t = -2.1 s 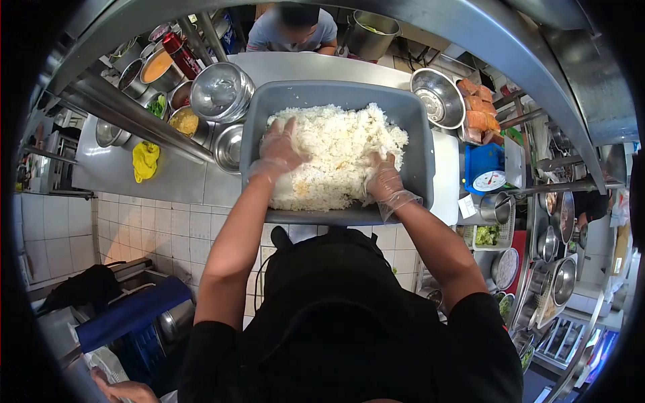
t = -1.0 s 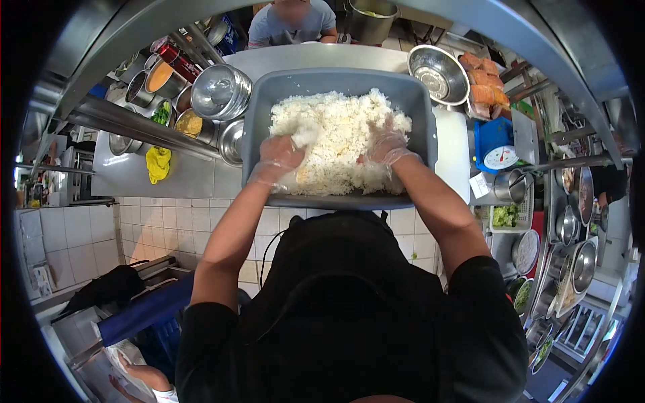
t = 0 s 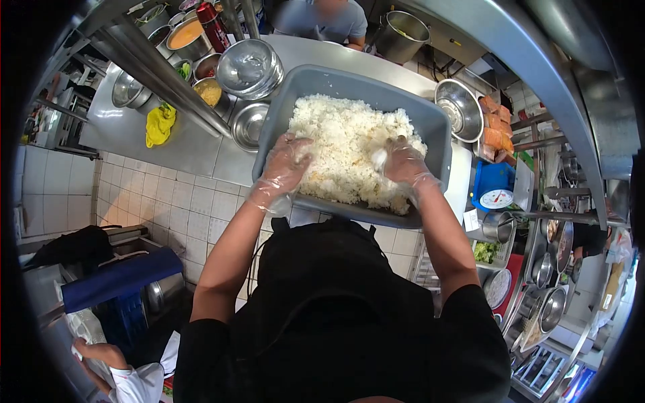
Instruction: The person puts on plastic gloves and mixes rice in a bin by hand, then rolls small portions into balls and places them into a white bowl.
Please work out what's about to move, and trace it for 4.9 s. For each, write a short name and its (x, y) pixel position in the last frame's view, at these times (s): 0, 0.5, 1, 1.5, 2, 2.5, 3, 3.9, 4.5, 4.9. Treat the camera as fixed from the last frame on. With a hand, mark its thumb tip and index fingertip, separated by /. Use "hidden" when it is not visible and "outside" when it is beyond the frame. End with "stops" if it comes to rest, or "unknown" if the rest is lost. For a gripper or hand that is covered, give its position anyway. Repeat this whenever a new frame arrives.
left hand: (312, 158)/(310, 142) (303, 170)/(302, 148) (298, 159)/(294, 147) (296, 164)/(297, 147) (300, 167)/(289, 161) (293, 164)/(289, 147) (296, 167)/(290, 153) (305, 168)/(292, 155) stops
right hand: (377, 161)/(386, 150) (320, 141)/(332, 109) (358, 112)/(361, 91) (378, 149)/(385, 123) (371, 138)/(390, 124) (357, 172)/(346, 137) (364, 141)/(357, 125) (350, 143)/(346, 136) (347, 131)/(358, 107) (354, 153)/(345, 132)

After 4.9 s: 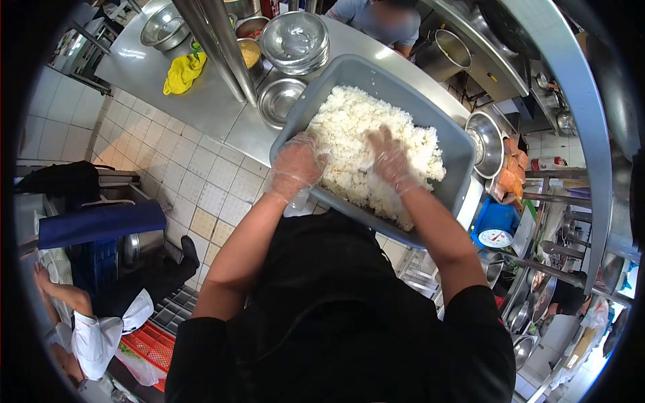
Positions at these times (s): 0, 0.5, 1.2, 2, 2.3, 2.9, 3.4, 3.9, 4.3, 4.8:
left hand: (326, 156)/(315, 138) (325, 155)/(315, 139) (330, 132)/(320, 127) (322, 159)/(330, 134) (320, 162)/(329, 144) (333, 150)/(328, 133) (329, 152)/(324, 114) (327, 150)/(328, 118) (331, 154)/(330, 122) (333, 150)/(329, 126)
right hand: (376, 156)/(373, 133) (377, 144)/(386, 125) (388, 137)/(400, 144) (351, 155)/(361, 119) (371, 140)/(374, 129) (375, 131)/(385, 130) (348, 141)/(346, 120) (364, 144)/(376, 113) (351, 165)/(339, 135) (366, 139)/(361, 122)

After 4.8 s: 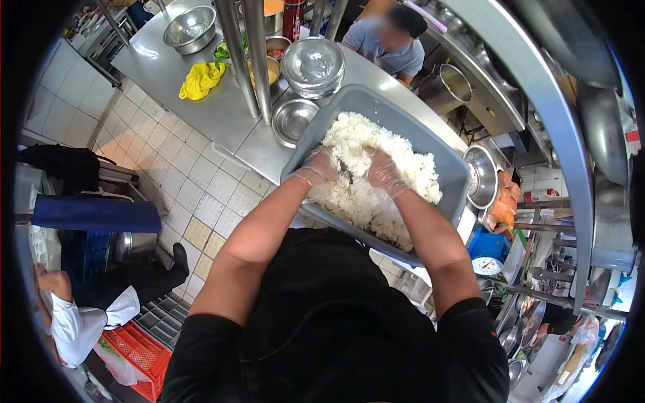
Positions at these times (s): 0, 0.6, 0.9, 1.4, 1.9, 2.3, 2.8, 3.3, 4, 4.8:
left hand: (339, 174)/(337, 150) (366, 184)/(377, 165) (367, 184)/(370, 177) (367, 196)/(369, 183) (339, 152)/(329, 158) (345, 165)/(334, 156) (325, 195)/(339, 164) (352, 171)/(339, 152) (334, 190)/(344, 161) (360, 164)/(351, 151)
right hand: (370, 166)/(366, 150) (388, 186)/(387, 170) (384, 193)/(392, 182) (375, 177)/(383, 163) (402, 181)/(406, 175) (396, 170)/(407, 169) (365, 183)/(370, 162) (372, 162)/(386, 166) (354, 215)/(372, 172) (396, 163)/(398, 166)

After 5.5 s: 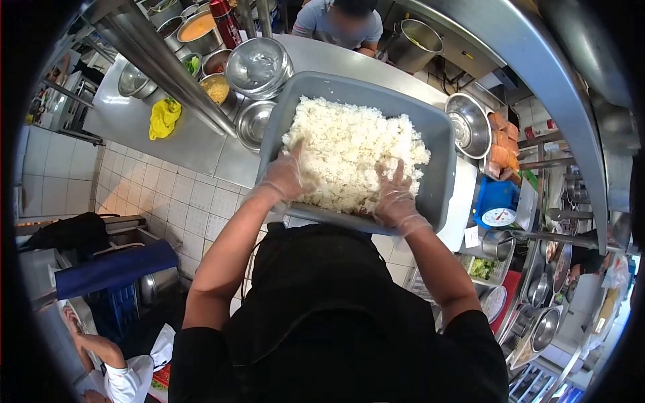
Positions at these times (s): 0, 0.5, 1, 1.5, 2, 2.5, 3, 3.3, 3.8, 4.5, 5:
cooked white rice: (351, 154) (353, 155) (353, 156) (355, 161) (353, 154) (351, 154) (353, 152) (348, 155) (349, 156) (364, 162) (358, 167)
left hand: (315, 184)/(302, 137) (306, 189)/(308, 149) (313, 167)/(306, 145) (318, 147)/(296, 155) (311, 169)/(322, 154) (310, 184)/(310, 160) (309, 185)/(308, 162) (309, 181)/(304, 164) (312, 169)/(302, 143) (353, 126)/(330, 106) (367, 143)/(364, 123)
right hand: (371, 203)/(384, 164) (388, 181)/(385, 162) (394, 162)/(406, 160) (408, 143)/(405, 147) (361, 195)/(364, 163) (357, 204)/(362, 165) (358, 194)/(361, 164) (381, 161)/(377, 155) (388, 169)/(391, 161) (390, 114)/(387, 125) (373, 117)/(374, 112)

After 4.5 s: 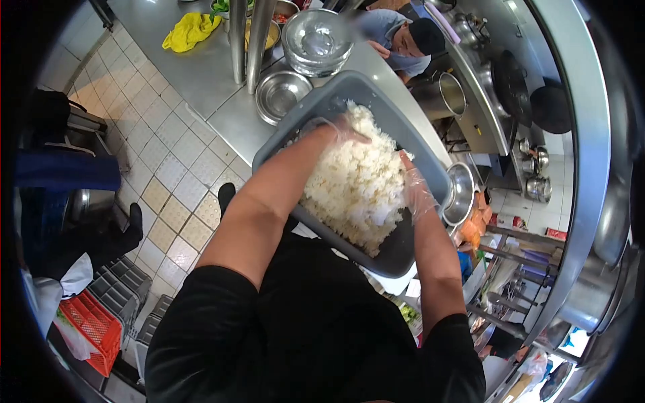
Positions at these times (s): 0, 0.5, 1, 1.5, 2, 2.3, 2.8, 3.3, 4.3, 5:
left hand: (370, 146)/(355, 113) (380, 170)/(383, 150) (364, 183)/(364, 160) (339, 156)/(359, 135) (349, 147)/(348, 128) (355, 154)/(345, 131) (368, 172)/(366, 138) (394, 206)/(409, 198) (376, 180)/(371, 176) (360, 150)/(358, 146)
right hand: (404, 152)/(393, 158) (398, 150)/(395, 144) (401, 190)/(401, 182) (393, 189)/(398, 177) (403, 190)/(409, 175) (402, 180)/(405, 173) (454, 192)/(406, 161) (434, 197)/(385, 172) (375, 191)/(370, 183) (447, 203)/(397, 169)

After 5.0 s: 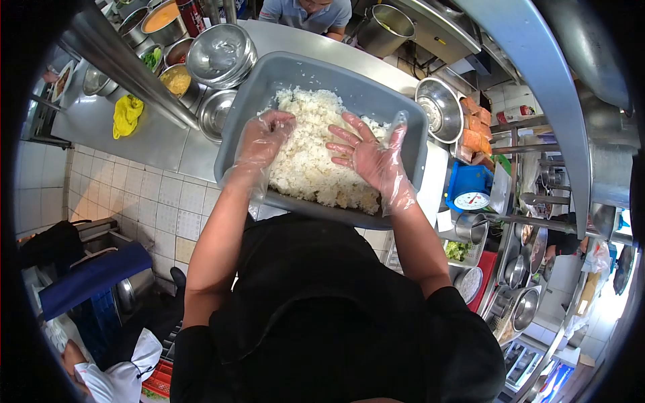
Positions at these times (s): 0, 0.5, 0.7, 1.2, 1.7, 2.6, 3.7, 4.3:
left hand: (296, 124)/(294, 122) (305, 138)/(294, 124) (306, 140)/(296, 119) (286, 144)/(255, 128) (315, 152)/(304, 136) (296, 141)/(280, 128) (290, 175)/(261, 155) (313, 193)/(311, 177)
right hand: (404, 126)/(343, 120) (370, 144)/(371, 137) (386, 132)/(388, 140) (368, 167)/(385, 152) (344, 170)/(341, 162) (362, 149)/(375, 136) (350, 185)/(363, 159) (334, 188)/(340, 167)

